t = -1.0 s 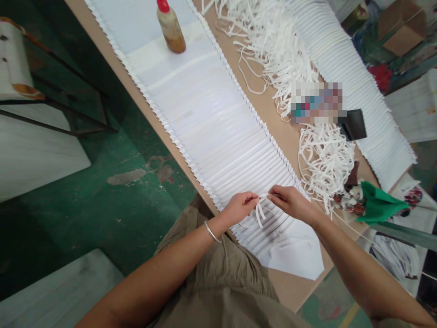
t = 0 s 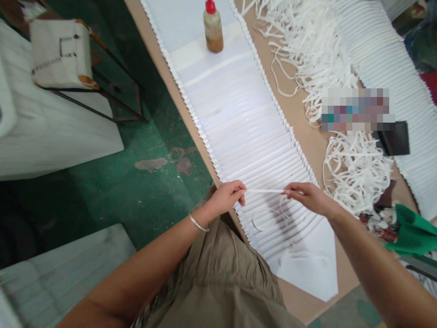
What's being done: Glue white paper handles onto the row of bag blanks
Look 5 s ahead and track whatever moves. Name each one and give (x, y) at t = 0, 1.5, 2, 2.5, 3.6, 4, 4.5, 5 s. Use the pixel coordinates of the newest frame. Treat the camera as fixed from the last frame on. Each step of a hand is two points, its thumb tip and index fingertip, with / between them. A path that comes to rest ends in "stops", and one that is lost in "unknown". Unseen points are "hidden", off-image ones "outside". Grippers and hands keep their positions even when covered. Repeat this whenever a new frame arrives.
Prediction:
white paper handle: (264, 190) (259, 156) (257, 157) (259, 159) hidden hidden hidden hidden
white paper handle: hidden (289, 196) (289, 196) (289, 196) (260, 187) (257, 165) (259, 154) (258, 153)
left hand: (246, 193)/(247, 195) (226, 173)/(225, 177) (226, 172)/(224, 177) (223, 172)/(220, 178) (233, 189)/(233, 195) (223, 175)/(222, 181) (222, 170)/(222, 174) (222, 169)/(222, 172)
right hand: (283, 192)/(283, 199) (293, 140)/(294, 142) (289, 140)/(290, 142) (296, 143)/(298, 146) (288, 185)/(291, 190) (288, 154)/(290, 159) (291, 136)/(293, 139) (289, 135)/(291, 137)

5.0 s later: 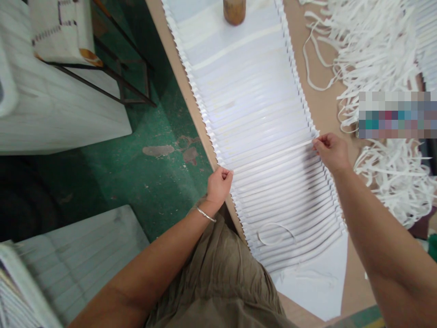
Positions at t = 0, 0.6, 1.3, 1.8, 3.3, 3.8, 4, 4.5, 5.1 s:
white paper handle: (274, 232) (274, 232) (272, 234) (263, 235) (274, 153) (271, 153) (270, 152) (268, 153) hidden
left hand: (230, 173)/(230, 177) (231, 171)/(228, 177) (253, 214)/(254, 214) (264, 238)/(255, 240) (231, 168)/(230, 173) (230, 168)/(228, 173) (229, 167)/(228, 173) (230, 167)/(227, 172) (221, 168)/(217, 175)
right hand: (313, 142)/(315, 144) (309, 141)/(310, 143) (279, 228)/(279, 229) (267, 232)/(263, 233) (317, 139)/(316, 145) (314, 138)/(314, 140) (311, 137)/(311, 140) (305, 138)/(306, 140) (367, 174)/(367, 172)

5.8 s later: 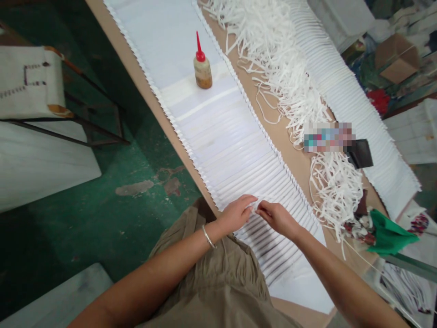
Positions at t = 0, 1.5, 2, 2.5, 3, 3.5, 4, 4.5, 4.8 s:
white paper handle: (255, 206) (246, 171) (247, 170) (245, 171) hidden hidden hidden hidden hidden
white paper handle: (253, 209) (212, 214) (214, 210) (217, 206) (220, 201) (220, 209) (233, 202) (242, 177) (245, 170)
left hand: (249, 208)/(257, 206) (217, 189)/(216, 193) (217, 189)/(216, 193) (216, 189)/(216, 194) (214, 188)/(218, 197) (215, 199)/(216, 206) (222, 206)/(219, 215) (214, 190)/(213, 195) (212, 185)/(214, 189)
right hand: (258, 211)/(258, 214) (273, 155)/(277, 157) (274, 154)/(274, 155) (271, 154)/(272, 155) (228, 195)/(228, 207) (232, 200)/(230, 208) (245, 201)/(249, 208) (269, 166)/(274, 171) (274, 156)/(276, 161)

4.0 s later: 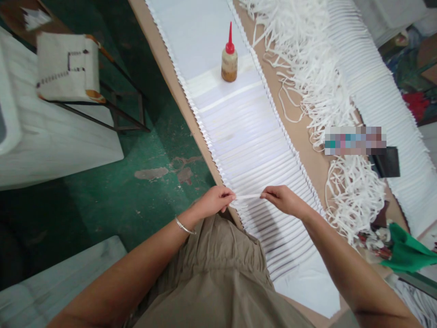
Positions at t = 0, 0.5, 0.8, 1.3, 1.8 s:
white paper handle: (249, 196) (258, 173) (261, 167) (263, 162) (260, 163)
left hand: (238, 198)/(234, 206) (229, 183)/(228, 187) (228, 178)/(229, 182) stops
right hand: (260, 197)/(264, 203) (287, 164)/(290, 170) (292, 155)/(293, 161) (293, 149)/(293, 151) (290, 148)/(290, 149)

